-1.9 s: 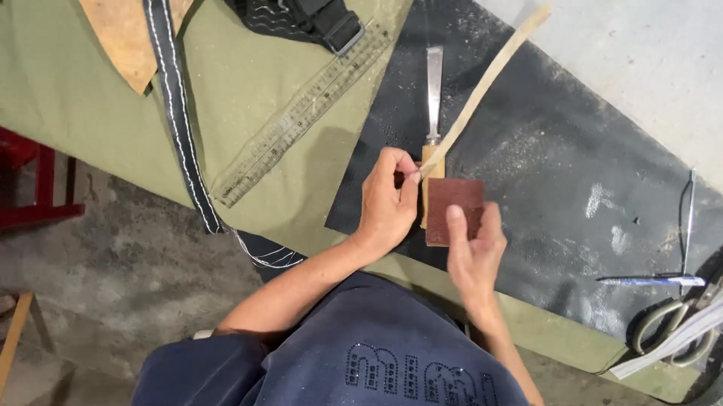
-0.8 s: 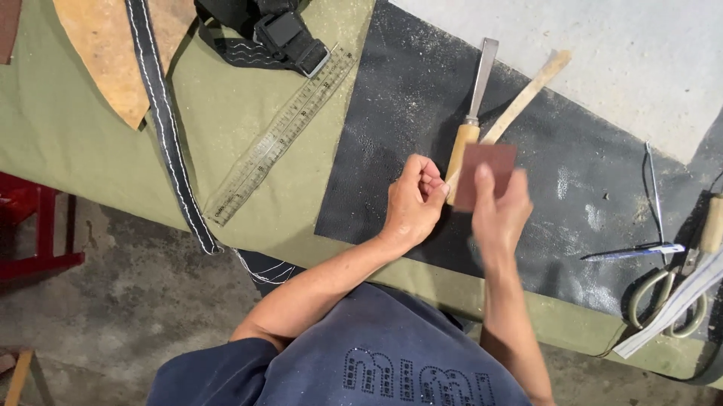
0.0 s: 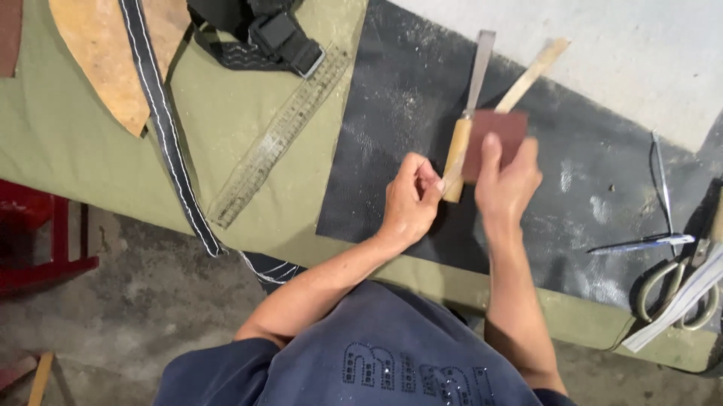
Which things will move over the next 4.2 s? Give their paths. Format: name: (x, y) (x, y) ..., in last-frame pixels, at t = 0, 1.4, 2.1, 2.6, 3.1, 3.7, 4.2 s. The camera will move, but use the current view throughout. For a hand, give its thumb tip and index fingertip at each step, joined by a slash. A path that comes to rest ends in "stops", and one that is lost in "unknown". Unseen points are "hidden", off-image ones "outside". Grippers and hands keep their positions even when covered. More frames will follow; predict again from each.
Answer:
reddish-brown sandpaper block: (495, 147) (479, 173) (472, 166) (478, 158) (515, 115) (499, 177) (477, 171)
thin tan leather strip: (488, 125) (477, 141) (476, 138) (479, 138) (481, 139) (468, 151) (460, 160)
left hand: (437, 184)/(430, 180) (441, 177)/(434, 171) (439, 178)/(432, 172) (441, 180)/(434, 174) (441, 180)/(433, 172) (444, 171)/(444, 157) (442, 180)/(434, 165)
right hand: (493, 138)/(507, 156) (477, 165)/(492, 185) (463, 158)/(486, 178) (467, 148)/(493, 168) (505, 108)/(535, 125) (499, 166)/(509, 189) (471, 160)/(487, 180)

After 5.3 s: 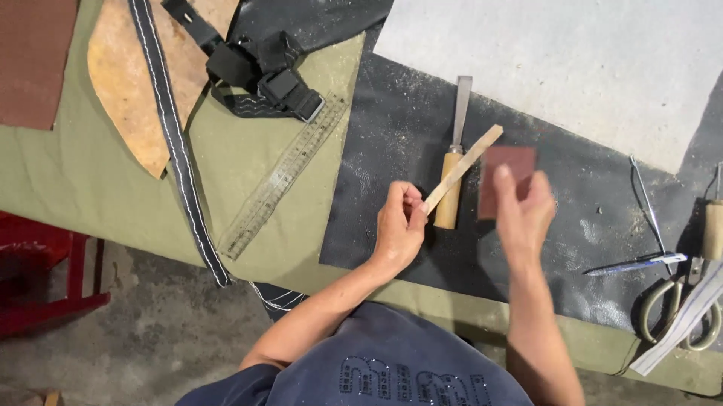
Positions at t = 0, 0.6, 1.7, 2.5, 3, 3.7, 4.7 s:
reddish-brown sandpaper block: (506, 182) (476, 216) (461, 212) (444, 212) (457, 203) (457, 224) (486, 152)
thin tan leather strip: (441, 189) (423, 200) (429, 222) (427, 221) (412, 233) (427, 225) (423, 226)
left hand: (422, 207)/(417, 201) (402, 218)/(400, 201) (419, 233)/(409, 211) (418, 230)/(406, 216) (402, 241)/(393, 229) (415, 231)/(408, 218) (412, 234)/(406, 231)
right hand: (503, 172)/(514, 192) (475, 206)/(476, 219) (460, 200)/(471, 215) (441, 203)/(458, 215) (450, 193)/(468, 202) (452, 214)/(467, 226) (481, 141)/(506, 156)

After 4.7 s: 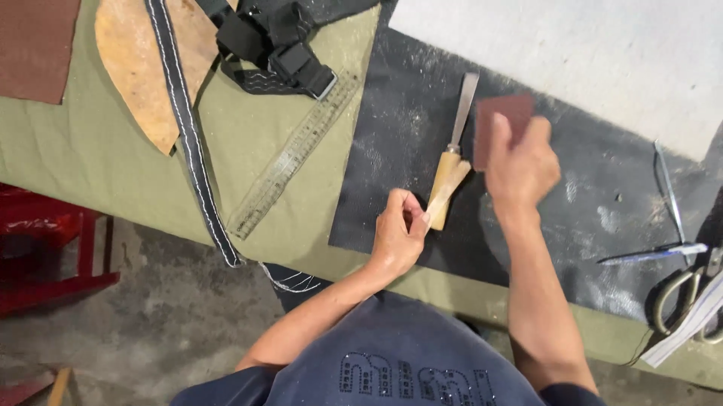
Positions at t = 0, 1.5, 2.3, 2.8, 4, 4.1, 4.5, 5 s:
reddish-brown sandpaper block: (503, 132) (498, 141) (492, 142) (481, 179) (501, 172) (521, 164) (473, 236) (490, 259)
thin tan leather strip: (434, 208) (436, 198) (437, 199) (435, 199) (431, 204) (424, 200) (443, 223) (455, 223)
left hand: (423, 216)/(416, 212) (429, 208)/(417, 198) (429, 209)/(418, 199) (429, 208)/(415, 199) (417, 207)/(414, 197) (410, 209)/(410, 197) (435, 230)/(436, 208) (448, 230)/(446, 213)
right hand: (497, 120)/(523, 136) (485, 129)/(513, 148) (484, 130)/(509, 151) (469, 163)/(494, 179) (491, 162)/(511, 169) (511, 159)/(529, 160) (451, 241)/(460, 219) (474, 267)/(478, 224)

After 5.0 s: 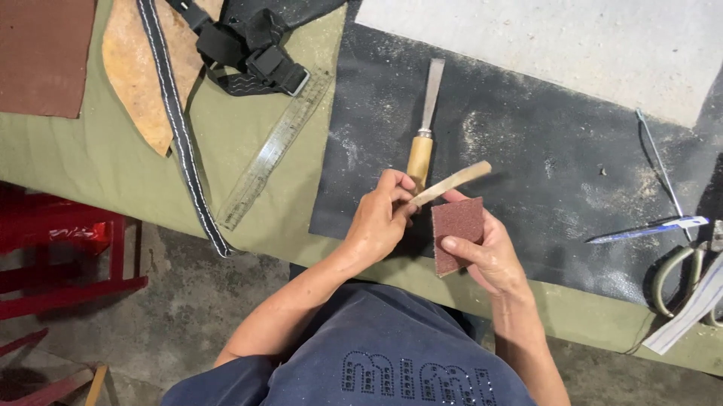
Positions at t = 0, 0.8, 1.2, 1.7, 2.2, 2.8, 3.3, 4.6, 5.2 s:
reddish-brown sandpaper block: (459, 236) (559, 217) (508, 253) (610, 191) (447, 235) (463, 215) (449, 215) (448, 227) (474, 223)
thin tan leather strip: (421, 200) (466, 237) (457, 224) (400, 215) (412, 233) (416, 215) (418, 212) stops
left hand: (412, 206)/(410, 190) (454, 243)/(451, 267) (442, 233)/(443, 250) (379, 232)/(384, 251) (391, 239)/(395, 260) (397, 220)/(398, 240) (404, 215)/(405, 236) (404, 214)/(410, 238) (402, 213)/(404, 235)
right hand: (441, 243)/(448, 202) (536, 211)/(552, 196) (482, 257)/(499, 217) (595, 179)/(603, 172) (427, 229)/(435, 217) (447, 209)/(457, 203) (431, 211)/(439, 201) (422, 230)/(435, 204) (455, 223)/(468, 200)

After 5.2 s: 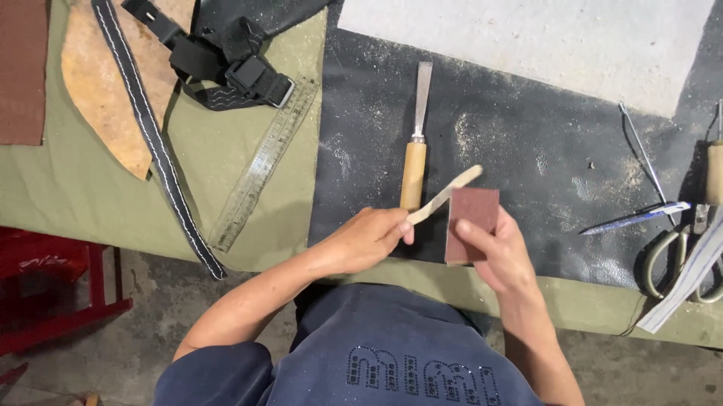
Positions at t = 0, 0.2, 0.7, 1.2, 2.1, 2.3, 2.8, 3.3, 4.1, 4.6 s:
reddish-brown sandpaper block: (472, 226) (446, 236) (453, 236) (500, 206) (471, 211) (442, 226) (440, 231) (446, 234) (443, 232) (450, 228)
thin tan leather strip: (419, 215) (419, 227) (424, 228) (410, 230) (411, 226) (412, 224) (385, 226) stops
left hand: (403, 224)/(405, 245) (416, 231)/(417, 251) (415, 232)/(417, 253) (394, 236)/(396, 257) (395, 233)/(399, 251) (400, 227)/(403, 243) (402, 221)/(411, 217) (409, 223)/(417, 217) stops
right hand: (454, 227)/(464, 203) (421, 240)/(430, 213) (422, 236)/(435, 217) (486, 200)/(497, 189) (455, 209)/(465, 189) (421, 226)/(432, 208) (417, 229)/(430, 208) (424, 233)/(438, 208) (423, 229)/(436, 207) (433, 223)/(448, 208)

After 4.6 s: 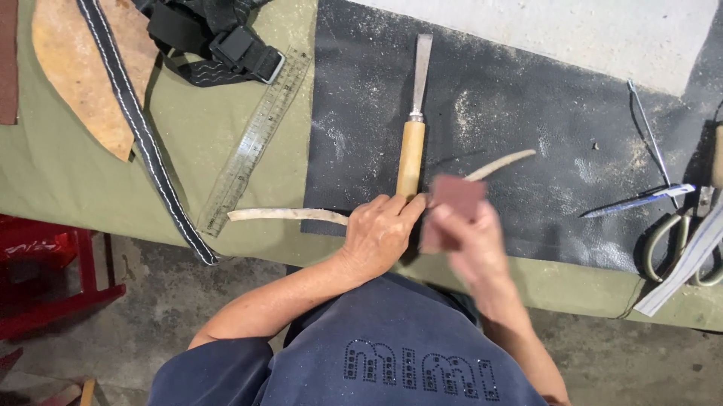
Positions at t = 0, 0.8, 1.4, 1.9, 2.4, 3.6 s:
reddish-brown sandpaper block: (453, 213) (452, 224) (491, 218) (463, 213) (605, 153) (449, 224)
thin tan leather strip: (390, 214) (397, 216) (402, 219) (425, 216) (463, 191) (440, 199)
left hand: (408, 211)/(419, 203) (413, 212)/(412, 219) (420, 207)/(425, 220) (413, 223)/(415, 240) (383, 228)/(389, 246) (402, 219)/(406, 239)
right hand: (435, 207)/(451, 192) (432, 224)/(442, 200) (474, 207)/(491, 200) (447, 210)/(455, 194) (593, 139)/(584, 149) (430, 220)/(448, 204)

